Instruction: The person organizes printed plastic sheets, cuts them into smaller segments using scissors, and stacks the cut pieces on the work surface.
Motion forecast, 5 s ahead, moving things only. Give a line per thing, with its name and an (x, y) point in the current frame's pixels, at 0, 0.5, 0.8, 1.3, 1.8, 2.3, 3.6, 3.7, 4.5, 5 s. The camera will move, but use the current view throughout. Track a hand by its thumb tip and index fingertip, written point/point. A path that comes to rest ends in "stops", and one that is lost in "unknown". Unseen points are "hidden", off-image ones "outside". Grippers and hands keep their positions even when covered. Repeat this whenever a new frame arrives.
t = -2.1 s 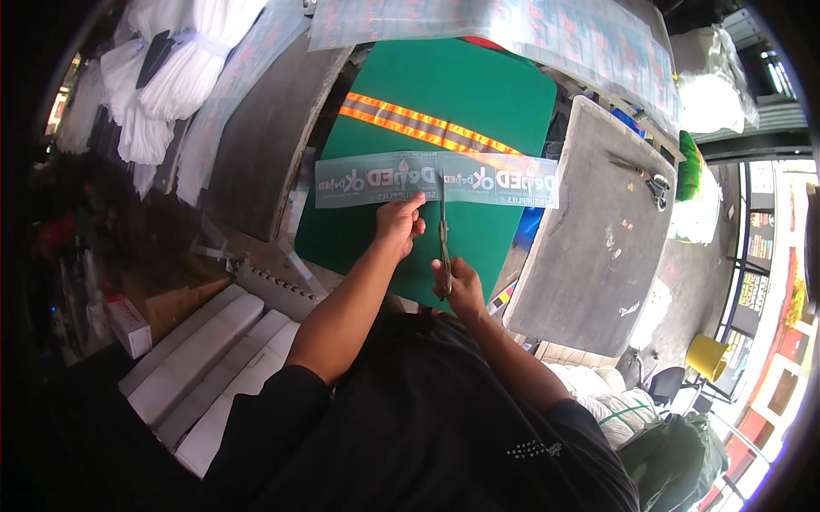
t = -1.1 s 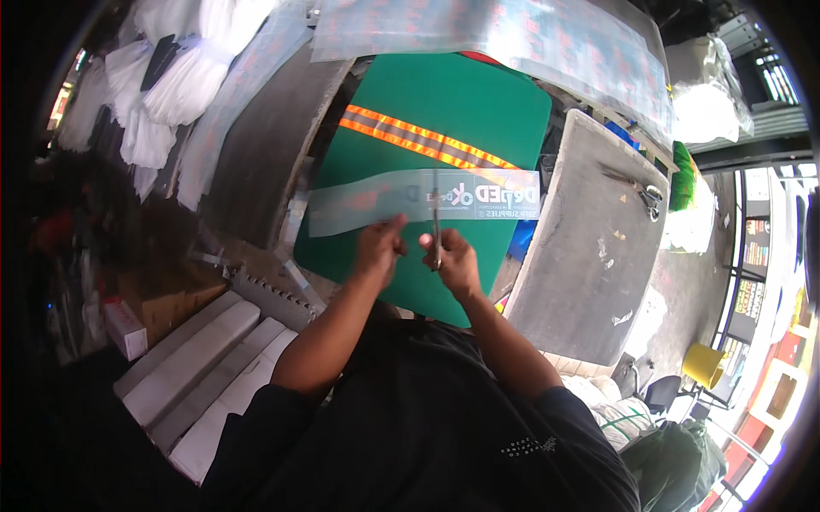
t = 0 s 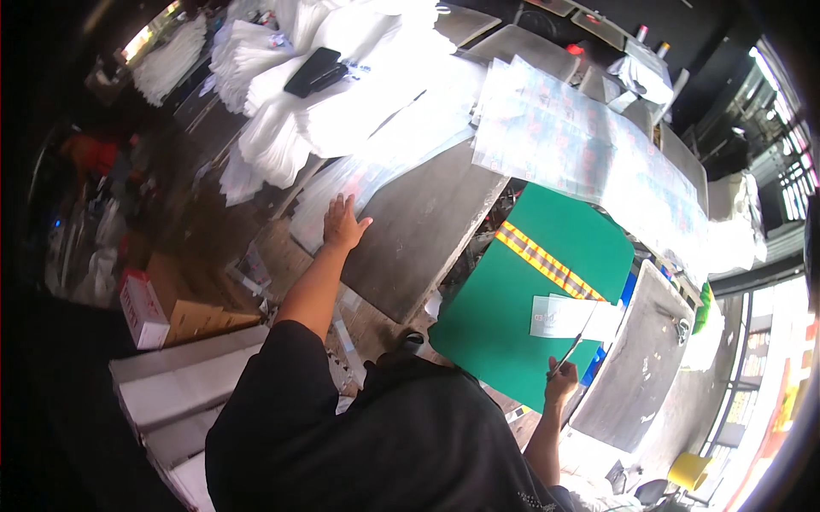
large metal scissors: (568, 352) (550, 360) (546, 355) (566, 382) (549, 359) (543, 342) (545, 312) (545, 312) (548, 287) (578, 357)
printed translucent plastic strip: (365, 173) (405, 150) (459, 199) (513, 276) (532, 265) (528, 264) (533, 266) (532, 266) (535, 261) (569, 262)
left hand: (370, 215)/(350, 191) (369, 194)/(367, 192) (473, 264)/(480, 253) (486, 291)/(495, 285) (501, 280)/(519, 261) (517, 278)/(526, 254) (527, 286)/(524, 251) (526, 286)/(524, 251) (519, 279)/(526, 255) (596, 268)/(600, 247)
right hand: (552, 355)/(558, 362) (530, 365)/(534, 373) (525, 368)/(531, 374) (547, 399)/(553, 400) (543, 382)/(548, 382) (546, 358)/(539, 363) (544, 324)/(540, 333) (544, 324)/(541, 333) (546, 300)/(544, 307) (562, 373)/(561, 379)

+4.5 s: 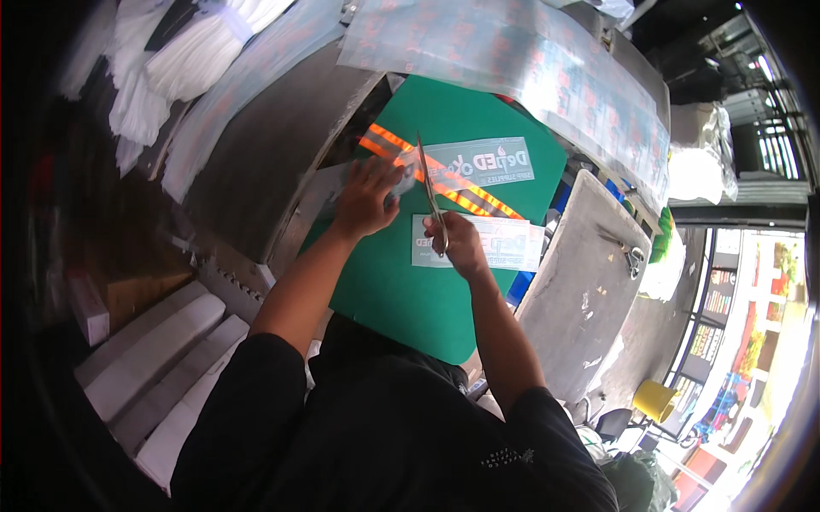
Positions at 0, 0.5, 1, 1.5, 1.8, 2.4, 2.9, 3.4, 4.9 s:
large metal scissors: (432, 202) (485, 291) (474, 321) (478, 327) (514, 344) (546, 340) stops
printed translucent plastic strip: (416, 169) (470, 168) (485, 158) (488, 159) hidden hidden hidden hidden hidden
stack of cut printed plastic pieces: hidden hidden hidden hidden (507, 258) (504, 252) (494, 260) (452, 263) (437, 264)
left hand: (397, 194)/(402, 163) (509, 177)/(513, 149) (470, 188)/(473, 134) (469, 186)/(468, 146) (458, 259)/(483, 207) (456, 261)/(474, 199) (436, 276)/(459, 213) (389, 293)/(383, 248) (374, 243)/(372, 215)
right hand: (428, 220)/(432, 227) (463, 313)/(466, 319) (450, 333)/(455, 339) (457, 339)/(461, 339) (489, 352)/(488, 354) (520, 350)/(525, 351) (514, 304)/(536, 294) (494, 249)/(522, 235) (474, 283)/(477, 276)

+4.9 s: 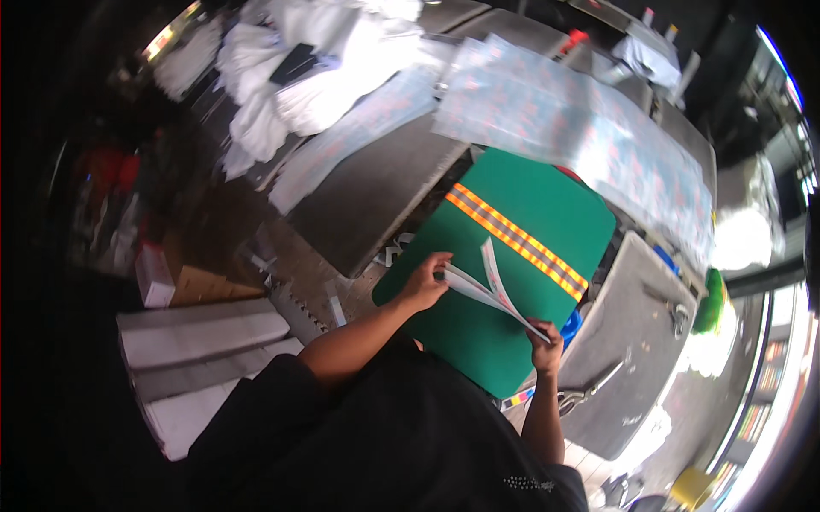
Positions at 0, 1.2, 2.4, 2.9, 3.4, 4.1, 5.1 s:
stack of cut printed plastic pieces: (497, 297) (516, 273) (553, 228) (541, 217) stops
printed translucent plastic strip: hidden (349, 140) (378, 167) (451, 267) (413, 284) (246, 313) (316, 273)
left hand: (448, 280)/(450, 257) (329, 184)/(321, 164) (385, 249)/(381, 240) (403, 343)/(410, 317) (361, 312)/(363, 290) (218, 330)/(221, 287) (259, 308)/(279, 285)
right hand: (528, 327)/(531, 320) (529, 303)/(544, 303) (574, 246)/(581, 236) (555, 231)/(574, 225) (443, 277)/(460, 253) (392, 263)/(401, 242) (321, 314)/(328, 272)

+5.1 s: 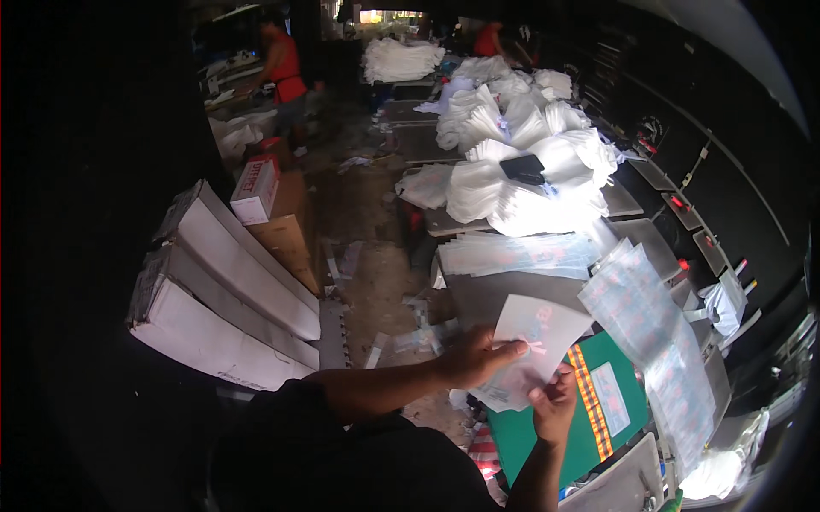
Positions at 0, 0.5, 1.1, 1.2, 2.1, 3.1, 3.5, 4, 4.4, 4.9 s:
printed translucent plastic strip: (528, 352) (546, 376) (539, 417) (534, 417) (534, 417) (535, 414) (531, 415) (534, 426) (531, 430) (559, 419)
left hand: (525, 355)/(538, 349) (540, 316)/(547, 309) (484, 386)/(467, 398) (470, 391)/(449, 399) (364, 336)/(363, 333) (488, 374)/(489, 377) (506, 406)/(498, 397) (514, 370)/(498, 358) (501, 382)/(502, 366) (542, 368)/(542, 360)
right hand: (531, 382)/(552, 359) (561, 473)/(564, 462) (605, 452)/(610, 449) (612, 458)/(611, 456) (690, 414)/(692, 405) (561, 433)/(572, 427) (570, 448)/(587, 441) (578, 463)/(587, 466) (569, 468)/(584, 470) (589, 482)/(601, 488)

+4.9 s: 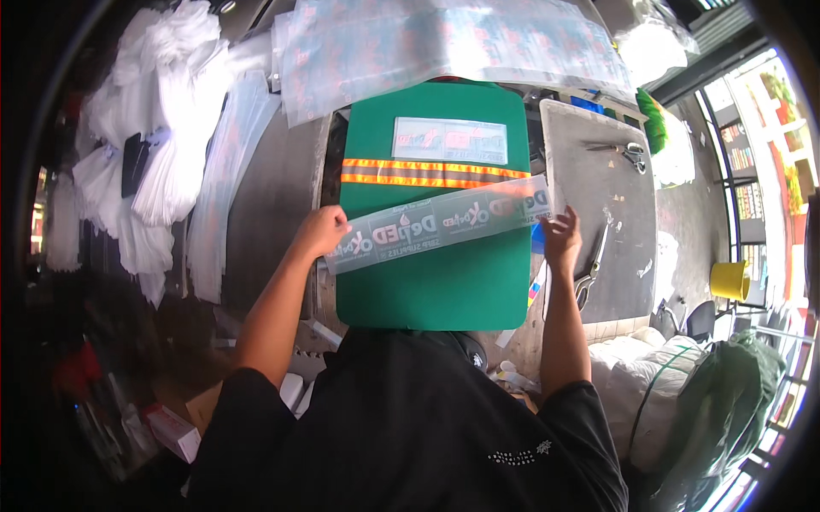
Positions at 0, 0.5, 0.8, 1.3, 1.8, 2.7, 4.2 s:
large metal scissors: (592, 273) (593, 268) (593, 270) (492, 319) (461, 292) (457, 276) (458, 280)
printed translucent plastic strip: (436, 223) (434, 224) (436, 226) (433, 225) (433, 229) (433, 229) (490, 208)
left hand: (351, 227)/(343, 220) (432, 251)/(413, 209) (430, 248)/(416, 218) (426, 248)/(413, 219) (424, 246)/(414, 219) (425, 246)/(413, 219) (478, 240)/(474, 184)
right hand: (548, 219)/(568, 208) (580, 281)/(589, 276) (575, 292)/(586, 288) (500, 340)/(501, 333) (459, 309)/(461, 316) (448, 290)/(460, 297) (481, 290)/(485, 270)

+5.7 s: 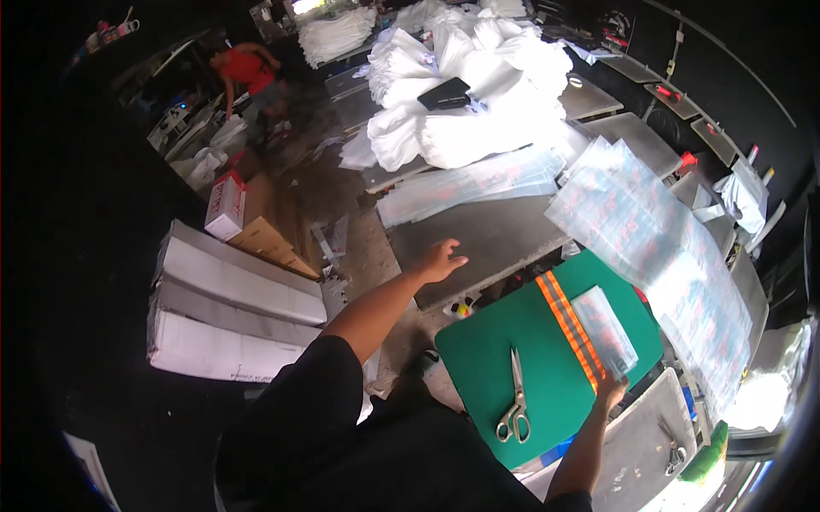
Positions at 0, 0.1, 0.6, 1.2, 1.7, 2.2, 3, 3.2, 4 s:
large metal scissors: (518, 403) (518, 403) (519, 395) (521, 396) (487, 498) (484, 473) (500, 450) (509, 443) (527, 474)
printed translucent plastic strip: hidden hidden (486, 183) (501, 201) (542, 386) (537, 405) (533, 406) (534, 405) (504, 372)
left hand: (468, 256)/(460, 241) (453, 241)/(444, 225) (455, 211)/(457, 194) (513, 214)/(510, 212) (496, 383)/(509, 382) (505, 406)/(530, 384) (505, 409)/(529, 385) (505, 410)/(529, 386) (513, 388)/(529, 380)
right hand: (610, 367)/(617, 369) (612, 381)/(627, 388) (518, 428)/(528, 429) (503, 425)/(511, 419) (466, 494)/(471, 491) (463, 485)/(460, 484) (480, 452)/(477, 457) (492, 446)/(483, 452) (511, 468)/(510, 471)

